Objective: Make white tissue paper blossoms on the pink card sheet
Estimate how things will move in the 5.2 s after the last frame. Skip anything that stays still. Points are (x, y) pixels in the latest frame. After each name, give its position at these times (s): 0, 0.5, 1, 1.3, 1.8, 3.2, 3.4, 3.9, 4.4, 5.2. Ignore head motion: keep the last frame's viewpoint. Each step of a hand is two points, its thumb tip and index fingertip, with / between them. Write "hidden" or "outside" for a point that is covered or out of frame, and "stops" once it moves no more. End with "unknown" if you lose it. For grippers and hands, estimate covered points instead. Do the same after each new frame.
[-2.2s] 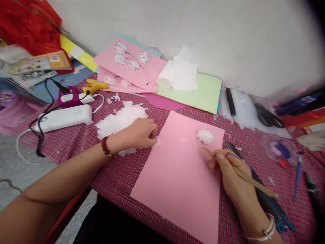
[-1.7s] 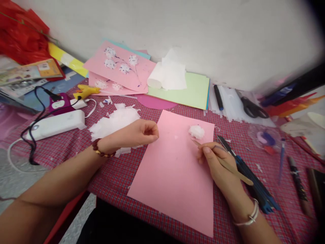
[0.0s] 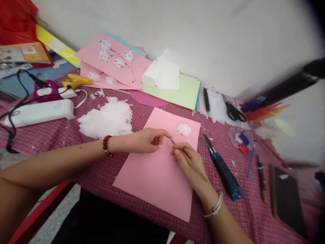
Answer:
wooden sculpting stick: (189, 161) (186, 160) (194, 156) (194, 154) (207, 149) (212, 149) (211, 150) (205, 149) (195, 151) (184, 153)
small white tissue piece: hidden hidden (173, 147) (168, 142) (183, 119) (175, 136) (180, 135) (179, 136) hidden hidden
left hand: (156, 146)/(172, 140) (170, 151)/(184, 142) (174, 147)/(172, 147) (169, 138)/(167, 142) (182, 119)/(180, 118) (173, 131)/(178, 131) (177, 129)/(183, 133) (178, 129)/(183, 133) (179, 126)/(182, 125) (175, 121)/(178, 120)
right hand: (175, 151)/(171, 149) (172, 149)/(172, 154) (178, 148)/(178, 153) (182, 147)/(181, 150) (197, 143)/(192, 145) (205, 145)/(201, 146) (204, 146)/(200, 147) (198, 145)/(192, 146) (191, 148)/(185, 149) (181, 149)/(177, 149)

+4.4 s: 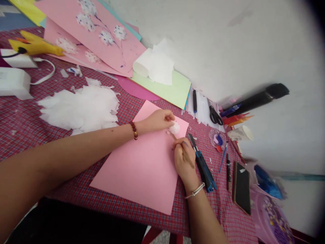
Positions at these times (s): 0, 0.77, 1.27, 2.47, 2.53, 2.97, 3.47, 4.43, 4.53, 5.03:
pink card sheet: (145, 157) (145, 157) (145, 157) (150, 157) (151, 158) (116, 238) (108, 200) (115, 239) (116, 240) (118, 235)
wooden sculpting stick: (183, 149) (172, 151) (190, 156) (190, 167) (192, 170) hidden hidden (184, 218) (187, 214) (177, 213)
left hand: (170, 123)/(173, 123) (167, 118)/(169, 117) (165, 119)/(169, 117) (143, 135)/(138, 122) (147, 137)/(142, 130) (66, 215)/(96, 180) (60, 171)/(88, 157) (81, 209)/(97, 197) (69, 214)/(99, 205) (86, 243)/(111, 231)
right hand: (179, 146)/(174, 147) (169, 147)/(165, 146) (187, 153)/(180, 154) (190, 160)/(184, 157) (190, 160)/(183, 158) unknown

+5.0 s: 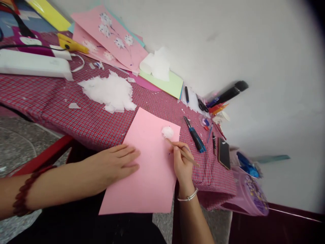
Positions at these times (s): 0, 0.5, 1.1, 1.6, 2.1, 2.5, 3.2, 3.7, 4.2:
wooden sculpting stick: (182, 152) (181, 154) (179, 154) (170, 154) (168, 150) (166, 152) (200, 142) (192, 131) (194, 133)
right hand: (176, 147)/(173, 147) (174, 149)/(171, 147) (174, 149)/(171, 148) (169, 153)/(164, 149) (169, 154)/(162, 150) (166, 154)/(159, 150) (189, 138)/(186, 135) (184, 128)/(182, 127) (185, 128)/(183, 127)

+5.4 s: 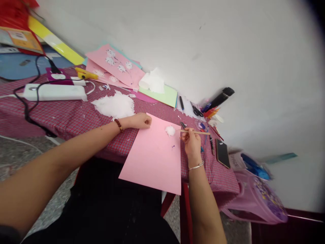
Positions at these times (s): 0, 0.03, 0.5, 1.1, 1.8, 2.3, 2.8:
wooden sculpting stick: (194, 132) (194, 132) (192, 132) (192, 131) (194, 132) (165, 113) (163, 113)
left hand: (147, 126)/(146, 127) (147, 126)/(146, 127) (146, 124)/(147, 125) (148, 115)/(152, 118) (149, 111)/(144, 115) (146, 106)/(144, 108) (144, 104)/(143, 100)
right hand: (190, 129)/(186, 130) (190, 128)/(186, 130) (188, 128)/(185, 132) (187, 129)/(184, 133) (187, 130)/(185, 132) (168, 118)/(163, 118) (163, 120)/(160, 119)

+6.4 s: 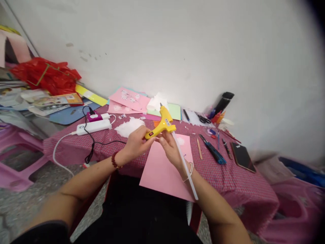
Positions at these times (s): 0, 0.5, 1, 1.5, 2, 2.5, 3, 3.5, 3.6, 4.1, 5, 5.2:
pink card sheet: (165, 169) (165, 169) (165, 169) (166, 161) (166, 126) (166, 130) (159, 134) (142, 136) stops
yellow hot glue gun: (165, 122) (176, 135) (176, 148) (179, 148) (178, 121) (175, 124) (173, 120) (168, 120) (167, 119) (167, 119) (165, 124) (166, 126)
left hand: (154, 136)/(151, 137) (167, 157)/(168, 150) (155, 140)/(154, 137) (164, 140)/(164, 149) (159, 124)/(157, 128) (157, 126)/(157, 130) (157, 128)/(155, 131) (154, 128)/(152, 130) (155, 128)/(152, 131) (154, 128)/(151, 131) (150, 131)/(149, 134) (149, 134)/(146, 137)
right hand: (161, 138)/(158, 127) (172, 139)/(169, 135) (174, 151)/(173, 151) (176, 153)/(173, 152) (174, 125)/(173, 128) (171, 128)/(171, 131) (171, 124)/(171, 127) (167, 123)/(170, 126) (167, 122)/(170, 124) (167, 121)/(170, 124) (167, 126)/(169, 131) (167, 130)/(170, 133)

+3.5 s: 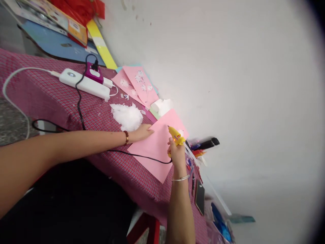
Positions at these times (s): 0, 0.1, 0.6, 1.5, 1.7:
left hand: (153, 132)/(150, 133) (153, 132)/(149, 133) (152, 131)/(148, 132) (147, 132)/(144, 135) (145, 135)/(140, 136)
right hand: (170, 138)/(169, 140) (171, 136)/(170, 139) (172, 136)/(170, 138) (171, 142)/(167, 146) (167, 145)/(166, 148)

